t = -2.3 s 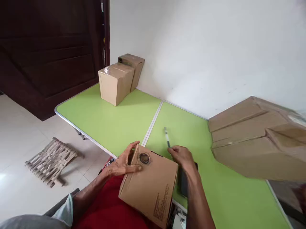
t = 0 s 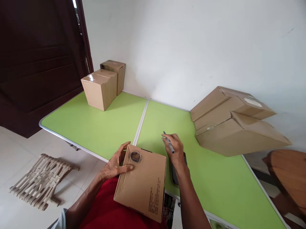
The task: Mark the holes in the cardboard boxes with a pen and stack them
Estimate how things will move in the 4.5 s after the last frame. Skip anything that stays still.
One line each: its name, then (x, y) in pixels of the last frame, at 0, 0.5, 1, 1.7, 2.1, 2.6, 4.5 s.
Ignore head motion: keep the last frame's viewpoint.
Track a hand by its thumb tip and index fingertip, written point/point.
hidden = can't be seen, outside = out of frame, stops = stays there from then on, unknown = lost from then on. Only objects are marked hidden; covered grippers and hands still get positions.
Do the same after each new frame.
black and clear pen: (169, 142) (160, 146) stops
black smartphone: (177, 172) (175, 162) (178, 167) (143, 178) (139, 178) (145, 178) (182, 166)
small cardboard box with round hole and printed text: (142, 182) (142, 183) (142, 182) (141, 179) (142, 180) (141, 179) (119, 163)
left hand: (134, 167)/(130, 142) (134, 166)/(131, 142) (134, 167)/(130, 142) (133, 168)/(132, 142) (133, 169)/(133, 142) (134, 168)/(131, 142) (101, 138)/(113, 136)
right hand: (163, 138)/(160, 138) (169, 155)/(172, 148) (171, 166)/(177, 170) (156, 176)/(137, 174) (155, 176)/(132, 175) (162, 177)/(138, 175) (130, 171)/(139, 148)

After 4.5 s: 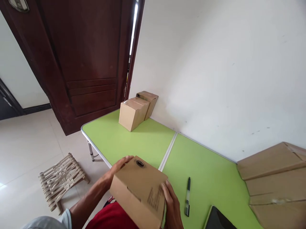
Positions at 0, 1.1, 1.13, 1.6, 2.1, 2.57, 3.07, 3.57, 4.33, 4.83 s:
small cardboard box with round hole and printed text: (140, 190) (124, 118) stops
taped cardboard box with torn corner: (282, 215) (282, 215) (282, 215) (282, 215) outside hidden hidden (206, 198) (177, 204) (171, 224)
left hand: (127, 156)/(136, 158) (119, 131)/(110, 128) (120, 133)/(111, 129) (198, 163)/(183, 141) outside/(289, 185) outside (234, 221)/(249, 197) (164, 156)/(167, 152) unknown
right hand: (148, 208)/(162, 183) (184, 164)/(188, 158) (206, 176)/(215, 172) outside outside outside unknown

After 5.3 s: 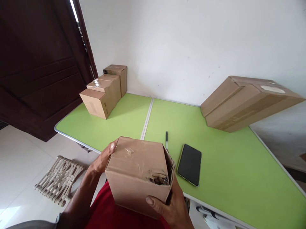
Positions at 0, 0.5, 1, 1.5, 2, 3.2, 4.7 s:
black and clear pen: (166, 141) (166, 141) (166, 141) (166, 141) (166, 141) (159, 143) (195, 141)
taped cardboard box with torn corner: (140, 176) (136, 186) (132, 194) (145, 211) (143, 208) (152, 209) (150, 209)
left hand: (114, 140)/(134, 143) (108, 168)/(118, 157) (121, 175)/(126, 154) (133, 218)/(146, 186) (151, 190)/(154, 173) (158, 197)/(167, 184) (155, 191)/(162, 181)
right hand: (149, 190)/(163, 161) (159, 176)/(143, 163) (149, 162)/(137, 154) (171, 201)/(155, 177) (174, 185)/(160, 172) (171, 144)/(164, 145) (178, 147)/(177, 150)

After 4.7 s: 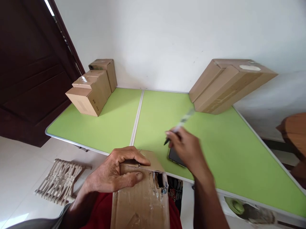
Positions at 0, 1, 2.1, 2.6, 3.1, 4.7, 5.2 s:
black and clear pen: (179, 126) (157, 132) stops
black smartphone: (175, 157) (180, 147) hidden hidden (222, 206) (174, 132) (174, 132)
taped cardboard box with torn corner: (141, 194) (138, 199) hidden hidden hidden (131, 179) (96, 145)
right hand: (167, 134)/(166, 137) (170, 153)/(189, 156) unknown

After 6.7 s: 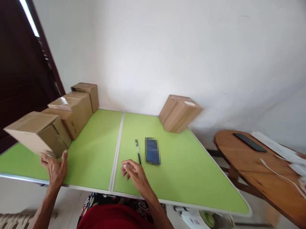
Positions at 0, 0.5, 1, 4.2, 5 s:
taped cardboard box with torn corner: (39, 134) (45, 134) stops
narrow cardboard box with white label: (182, 115) (182, 115) (182, 115) hidden (125, 204)
left hand: (72, 148)/(44, 150) (138, 133)/(125, 120) (170, 115)/(159, 111) unknown
right hand: (125, 162)/(123, 165) (190, 124)/(194, 123) (192, 124)/(188, 122) (132, 175)/(138, 165) (137, 150)/(135, 149)

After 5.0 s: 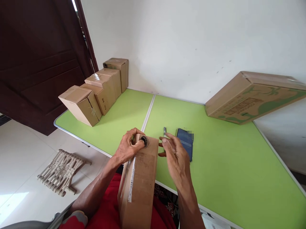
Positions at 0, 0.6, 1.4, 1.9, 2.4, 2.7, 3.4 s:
black and clear pen: (165, 133) (177, 134) (186, 163) (185, 165) (197, 125) (157, 132) (158, 133)
left hand: (143, 142)/(144, 138) (146, 153)/(144, 135) (151, 167)/(150, 136) (150, 164)/(149, 136) (145, 161)/(145, 136) (139, 153)/(139, 134) (146, 160)/(145, 137)
right hand: (161, 138)/(160, 135) (169, 138)/(171, 145) (160, 151)/(161, 150) (159, 152)/(159, 152) (172, 127)/(171, 130) (156, 140)/(157, 142) (177, 148)/(191, 151)

